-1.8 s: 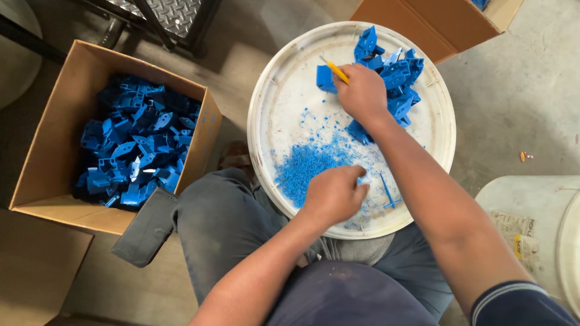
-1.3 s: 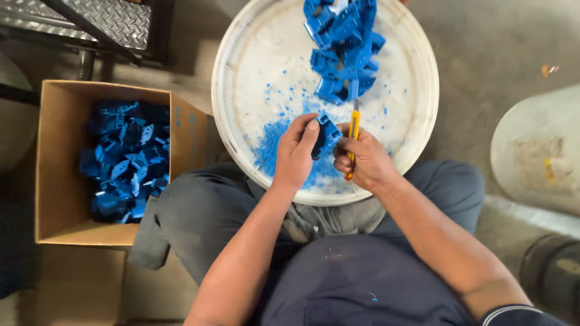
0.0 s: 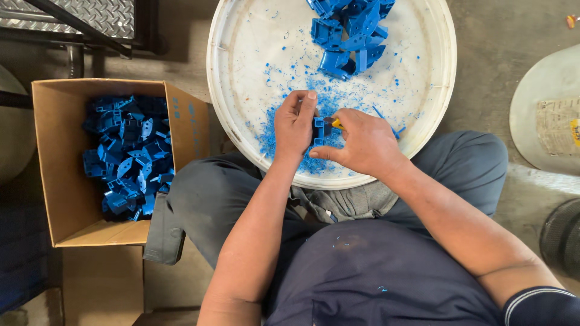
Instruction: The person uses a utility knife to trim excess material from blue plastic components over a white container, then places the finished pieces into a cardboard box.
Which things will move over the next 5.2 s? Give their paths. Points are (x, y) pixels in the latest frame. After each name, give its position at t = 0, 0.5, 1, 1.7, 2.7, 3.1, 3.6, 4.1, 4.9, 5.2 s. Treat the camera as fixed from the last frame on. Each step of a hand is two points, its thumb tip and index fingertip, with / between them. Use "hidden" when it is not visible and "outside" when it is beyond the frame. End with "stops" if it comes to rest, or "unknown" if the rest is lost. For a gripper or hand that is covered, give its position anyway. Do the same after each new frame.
yellow utility knife: (338, 124) (337, 126) (338, 136) (344, 129) (344, 122) (343, 122) (342, 122) (337, 138) (338, 121) (335, 134)
blue plastic component: (318, 130) (320, 133) (320, 133) (317, 121) (322, 123) (322, 124) (322, 125) (321, 122) stops
left hand: (313, 94)/(316, 99) (316, 96)/(316, 103) (317, 97)/(314, 104) (309, 94)/(308, 97) (311, 98)/(318, 105) (312, 97)/(319, 106) (312, 99)/(316, 119) (309, 97)/(308, 120) stops
right hand: (313, 158)/(335, 122) (312, 160)/(337, 127) (311, 157)/(339, 139) (322, 134)/(343, 138) (317, 138)/(340, 121) (317, 139)/(340, 124) (317, 138)/(341, 124) (316, 143)/(335, 148) (318, 137)/(342, 124) (316, 137)/(338, 139)

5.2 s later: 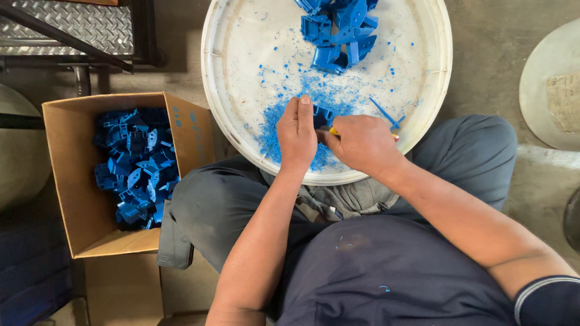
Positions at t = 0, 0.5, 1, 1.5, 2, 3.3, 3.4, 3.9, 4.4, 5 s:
yellow utility knife: (338, 132) (342, 118) (340, 122) (341, 126) (339, 117) (338, 123) (338, 123) (335, 130) stops
blue plastic component: (322, 118) (312, 112) (316, 110) (317, 110) (320, 125) (320, 130) (320, 130) (319, 125) stops
left hand: (305, 98)/(310, 117) (311, 108)/(304, 106) (314, 115)/(306, 105) (313, 107)/(307, 104) (312, 98)/(316, 113) (316, 98)/(318, 116) (316, 99)/(317, 116) stops
right hand: (319, 136)/(342, 137) (320, 135)/(342, 124) (317, 136)/(343, 131) (318, 132)/(343, 133) (315, 158)/(339, 120) (315, 159)/(340, 123) (316, 158)/(340, 124) (318, 152)/(334, 134) (316, 154)/(339, 129) (315, 153)/(338, 130)

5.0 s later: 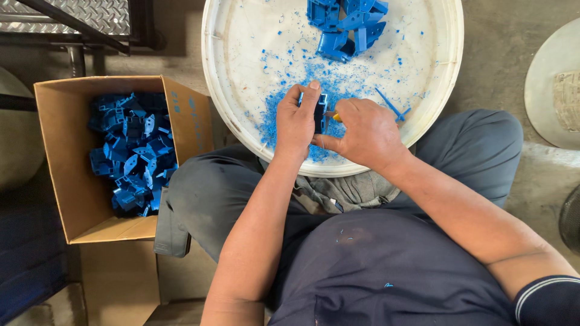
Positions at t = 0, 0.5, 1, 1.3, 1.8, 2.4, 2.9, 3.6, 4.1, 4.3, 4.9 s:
yellow utility knife: (337, 117) (337, 127) (336, 123) (336, 129) (339, 115) (339, 116) (339, 123) (339, 99) (346, 121) (343, 111) (338, 112)
blue plastic component: (320, 113) (318, 111) (316, 114) (316, 113) (311, 104) (310, 102) (312, 102) (316, 111) (312, 110) stops
left hand: (315, 84)/(317, 102) (311, 82)/(313, 100) (308, 82)/(310, 101) (306, 82)/(309, 102) (286, 84)/(292, 87) (289, 82)/(294, 87) (286, 81)/(292, 85) (306, 83)/(309, 98) (297, 77)/(301, 93) (305, 79)/(301, 90) (308, 81)/(304, 93)
right hand: (316, 143)/(341, 120) (312, 142)/(338, 130) (312, 147)/(338, 129) (313, 147)/(341, 137) (314, 128)/(341, 125) (316, 123)/(342, 127) (318, 125)/(344, 132) (327, 96)/(341, 94) (332, 128)/(339, 115) (319, 136)/(332, 106) (316, 131)/(336, 112)

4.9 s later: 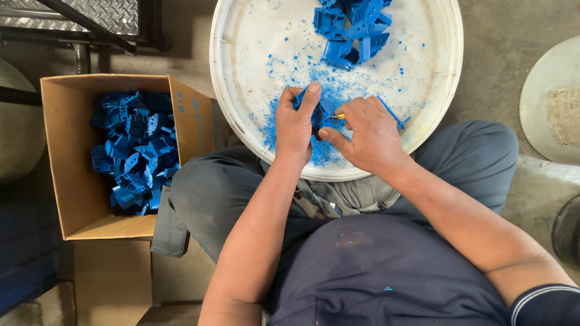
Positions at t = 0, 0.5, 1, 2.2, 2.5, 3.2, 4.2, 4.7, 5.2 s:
yellow utility knife: (342, 117) (343, 116) (342, 117) (347, 118) (345, 120) (346, 128) (349, 118) (349, 126) (359, 108)
blue plastic component: (315, 114) (316, 114) (316, 114) (318, 114) (321, 115) (325, 120) (324, 126) (320, 116) (326, 116)
left hand: (314, 86)/(308, 98) (315, 87)/(310, 99) (315, 86)/(309, 98) (324, 89)/(314, 104) (330, 91)/(317, 106) (329, 92)/(318, 103) (332, 90)/(325, 106) (317, 81)/(311, 91) (322, 94)/(325, 85)
right hand: (320, 135)/(339, 117) (320, 134)/(340, 116) (321, 135)/(340, 118) (322, 145)/(344, 120) (323, 145)/(343, 122) (321, 147)/(349, 130) (335, 128)/(337, 125) (329, 139)/(342, 130) (339, 112)/(344, 106)

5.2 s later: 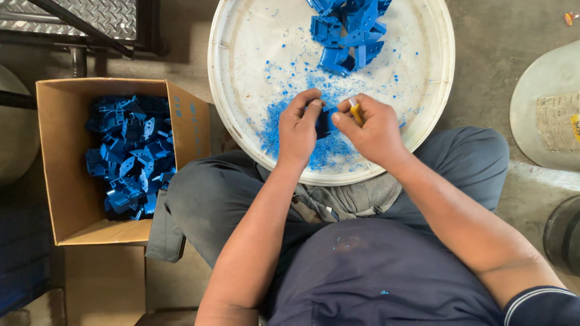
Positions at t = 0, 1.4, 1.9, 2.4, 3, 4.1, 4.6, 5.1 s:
yellow utility knife: (356, 113) (336, 127) (337, 127) (336, 128) (337, 129) (336, 131) (334, 143) (335, 136)
blue plastic component: (324, 121) (325, 133) stops
left hand: (320, 100)/(323, 91) (320, 98)/(317, 98) stops
right hand: (336, 117)/(342, 112) (314, 160)/(334, 131) (314, 159)/(337, 130) (313, 161)/(336, 131) (314, 161)/(336, 131) (312, 160)/(337, 135) (312, 157)/(338, 148) (311, 157)/(336, 142)

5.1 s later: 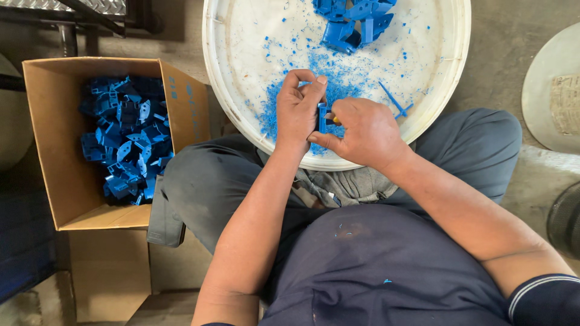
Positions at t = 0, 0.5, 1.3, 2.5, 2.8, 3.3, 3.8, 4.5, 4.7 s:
yellow utility knife: (336, 119) (337, 122) (337, 122) (345, 105) (341, 109) (341, 112) (347, 115) (346, 105) (345, 109)
blue plastic component: (324, 117) (322, 117) (320, 111) (327, 108) (327, 108) (329, 108) (323, 102) (324, 86) (324, 86)
left hand: (323, 79)/(316, 81) (321, 77)/(313, 80) (316, 77)/(308, 80) (319, 78)/(321, 101) (319, 77)/(321, 101) (322, 78)/(324, 103) (310, 70)/(317, 88) (322, 99)/(316, 95) (323, 97)/(318, 95)
right hand: (312, 141)/(338, 125) (312, 142)/(341, 127) (315, 134)/(336, 124) (317, 137)/(345, 105) (315, 136)/(346, 113) (317, 137)/(347, 118) (326, 120)/(345, 125) (323, 116)/(350, 117) (324, 113)/(351, 120)

